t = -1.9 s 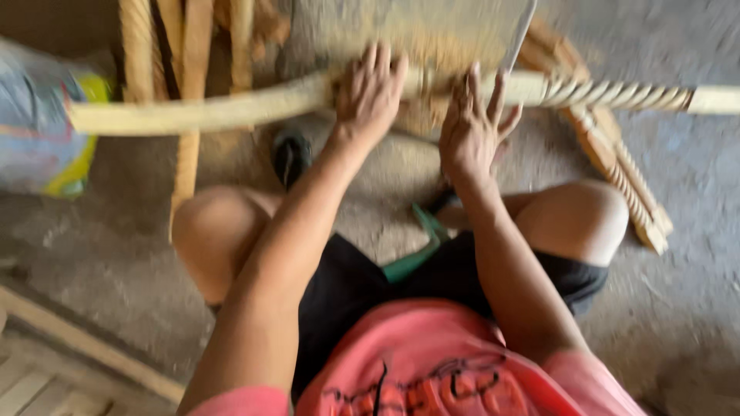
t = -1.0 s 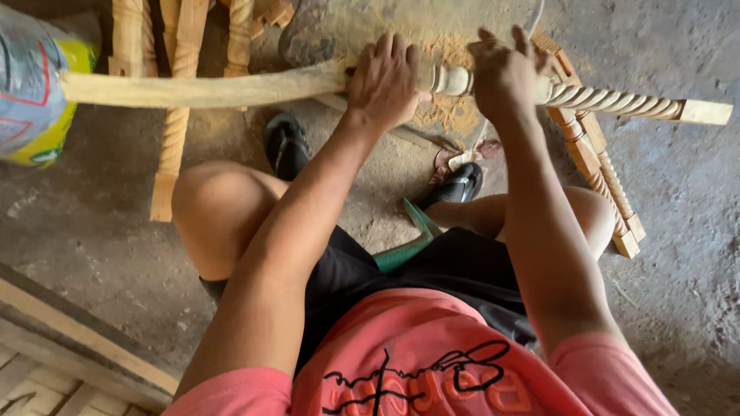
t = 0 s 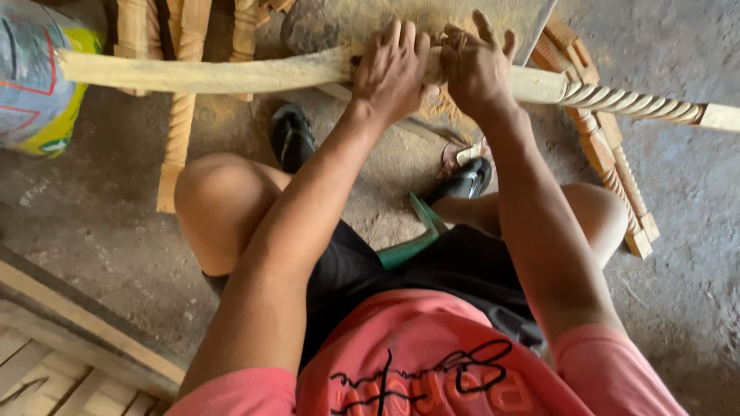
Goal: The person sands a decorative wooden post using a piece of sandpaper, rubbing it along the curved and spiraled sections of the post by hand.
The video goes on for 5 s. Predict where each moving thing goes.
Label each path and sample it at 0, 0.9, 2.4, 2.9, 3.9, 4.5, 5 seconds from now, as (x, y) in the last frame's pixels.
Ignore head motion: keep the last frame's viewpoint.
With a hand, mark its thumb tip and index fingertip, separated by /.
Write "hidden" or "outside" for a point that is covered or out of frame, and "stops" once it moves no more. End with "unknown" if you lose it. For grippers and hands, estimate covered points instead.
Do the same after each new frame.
small reddish-brown piece of sandpaper: (452, 42) (455, 75) (476, 47) (457, 31) (453, 37) (457, 75) (449, 38)
left hand: (411, 69)/(418, 44) (410, 79)/(412, 53) (403, 42)/(415, 31) (408, 54)/(414, 43) (406, 58)/(420, 47) (429, 75)/(423, 57) (422, 69)/(420, 45)
right hand: (458, 58)/(454, 75) (465, 66)/(471, 93) (476, 49)/(463, 60) (453, 44)/(446, 60) (453, 58)/(449, 60) (458, 73)/(453, 57) (452, 57)/(443, 56)

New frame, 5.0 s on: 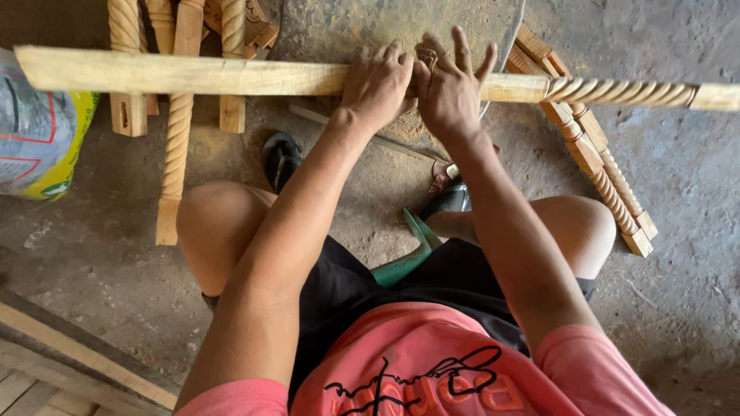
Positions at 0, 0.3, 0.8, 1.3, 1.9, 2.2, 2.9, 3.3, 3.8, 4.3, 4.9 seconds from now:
small reddish-brown piece of sandpaper: (425, 55) (427, 54) (435, 90) (449, 47) (439, 57) (431, 58) (439, 51) (452, 47) (454, 77) (438, 57) (467, 42)
left hand: (405, 86)/(401, 64) (401, 72)/(398, 66) (410, 77)/(400, 72) (403, 77)/(398, 69) (406, 87)/(398, 68) (411, 84)/(402, 66) (409, 85)/(399, 58) (401, 80)/(398, 63) (403, 83)/(399, 65) (407, 92)/(396, 71) (395, 72)/(392, 74)
right hand: (429, 73)/(423, 72) (432, 71)/(429, 58) (433, 83)/(429, 62) (446, 64)/(443, 65) (439, 71)/(436, 63) (429, 77)/(426, 74) (434, 72)/(436, 66) (452, 66)/(451, 61) (452, 69)/(449, 62) (437, 70)/(436, 74) (476, 59)/(464, 44)

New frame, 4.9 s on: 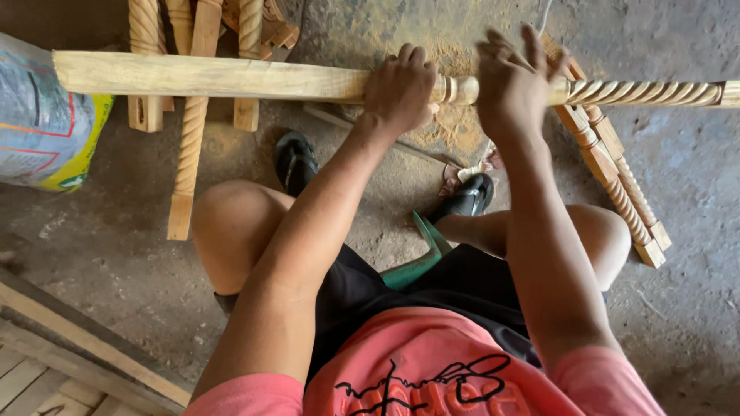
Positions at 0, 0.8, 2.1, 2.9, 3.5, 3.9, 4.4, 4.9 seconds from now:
long curved wooden post with spiral carving: (419, 89) (413, 77) (419, 65) (419, 65) (422, 85) (424, 89) (427, 86) (434, 92)
small reddish-brown piece of sandpaper: (489, 52) (452, 63) (499, 156) (499, 138) (451, 81) stops
left hand: (416, 80)/(413, 82) (410, 78)/(409, 76) (476, 159)/(464, 140) (446, 141)/(441, 125) (440, 85)/(428, 71) (432, 80)/(426, 82) (431, 79)/(425, 76) (433, 79)/(432, 76)
right hand: (497, 68)/(485, 54) (468, 71)/(456, 56) (515, 154)/(511, 154) (494, 136)/(489, 141) (463, 76)/(467, 79) (465, 81)/(467, 89) (459, 78)/(462, 89) (465, 82)/(462, 91)

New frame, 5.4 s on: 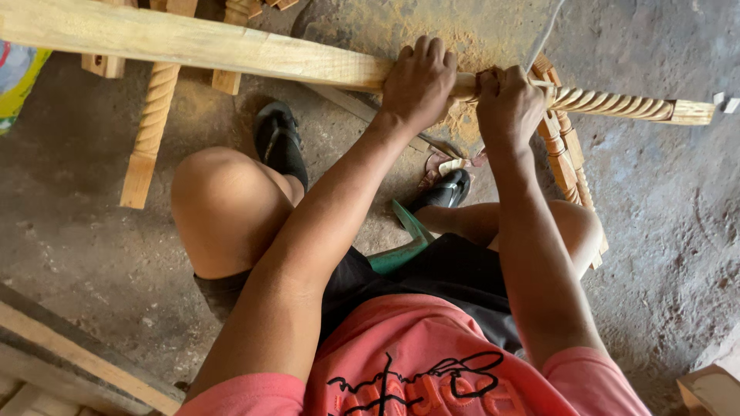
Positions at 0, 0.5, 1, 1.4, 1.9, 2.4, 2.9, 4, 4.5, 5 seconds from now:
small reddish-brown piece of sandpaper: (483, 80) (472, 81) (475, 93) (476, 93) (472, 82) (474, 75) (472, 88) (470, 83) (478, 75) (473, 77)
left hand: (447, 88)/(440, 66) (449, 86)/(444, 63) (446, 86)/(441, 67) (451, 97)/(442, 69) (448, 99)/(442, 73) (451, 93)/(443, 66) (438, 79)/(439, 66) (451, 86)/(448, 77) stops
right hand: (490, 68)/(497, 83) (496, 61)/(498, 82) (481, 92)/(490, 93) (480, 97)/(488, 81) (478, 91)/(481, 81) (478, 88)/(482, 82) (483, 88)/(481, 83) (479, 90)/(478, 95) (482, 83)/(477, 94) (483, 75)/(484, 96)

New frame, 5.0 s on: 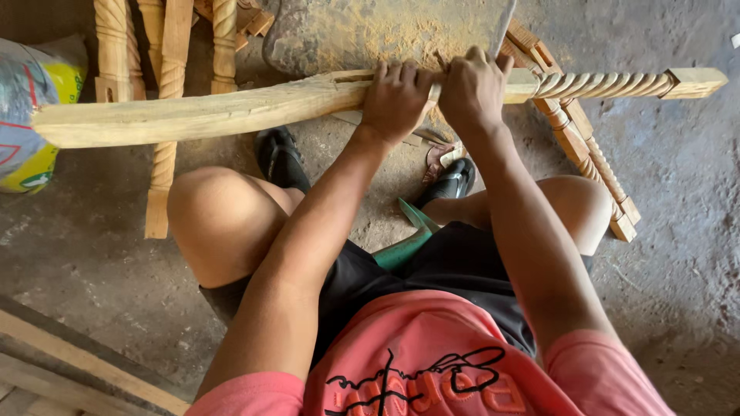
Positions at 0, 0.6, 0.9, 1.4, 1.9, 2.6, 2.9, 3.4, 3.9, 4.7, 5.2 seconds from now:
long curved wooden post with spiral carving: (416, 88) (414, 84) (415, 87) (410, 80) (410, 84) (403, 78) (406, 82) (387, 78) (420, 79) (382, 79) (362, 87)
small reddish-brown piece of sandpaper: (445, 65) (471, 58) (470, 65) (449, 68) (445, 58) (444, 66) (433, 61) (448, 136) (431, 130) (440, 127) (399, 84)
left hand: (431, 87)/(419, 74) (431, 80)/(422, 73) (427, 76)/(419, 74) (424, 69)/(418, 73) (416, 79)/(415, 78) (417, 67)/(412, 70) (413, 73)/(409, 70) (401, 92)/(389, 66) (407, 158)/(396, 138) (379, 93)/(370, 52) (369, 70)/(364, 65)
right hand: (454, 61)/(459, 81) (471, 54)/(480, 66) (468, 64)/(478, 74) (467, 54)/(464, 74) (455, 51)/(458, 71) (457, 48)/(457, 68) (444, 46)/(446, 68) (453, 126)/(464, 147) (425, 134)/(438, 135) (432, 123)/(442, 133) (408, 67)/(414, 83)

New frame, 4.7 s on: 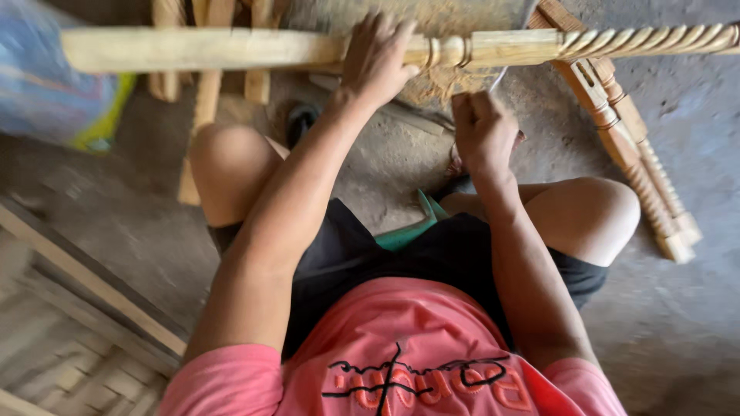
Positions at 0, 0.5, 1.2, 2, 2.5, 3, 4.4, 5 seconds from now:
long curved wooden post with spiral carving: (410, 52) (391, 60) (387, 60) (396, 57) (388, 57) (392, 54) (391, 47) (388, 50)
small reddish-brown piece of sandpaper: (464, 101) (430, 59) (418, 60) (426, 42) (431, 56) (430, 37) hidden (424, 47)
left hand: (410, 69)/(403, 26) (401, 44)/(397, 39) (402, 49)/(398, 43) (399, 45)/(401, 40) (395, 46)/(397, 49) (397, 45)/(397, 46) (389, 48)/(397, 44) (396, 41)/(397, 42)
right hand: (455, 96)/(465, 107) (439, 42)/(445, 58) (429, 32)/(432, 60) (441, 5)/(444, 35) (445, 20)/(449, 46) (450, 10)/(450, 32) (447, 60)/(450, 80) (439, 26)/(441, 47)

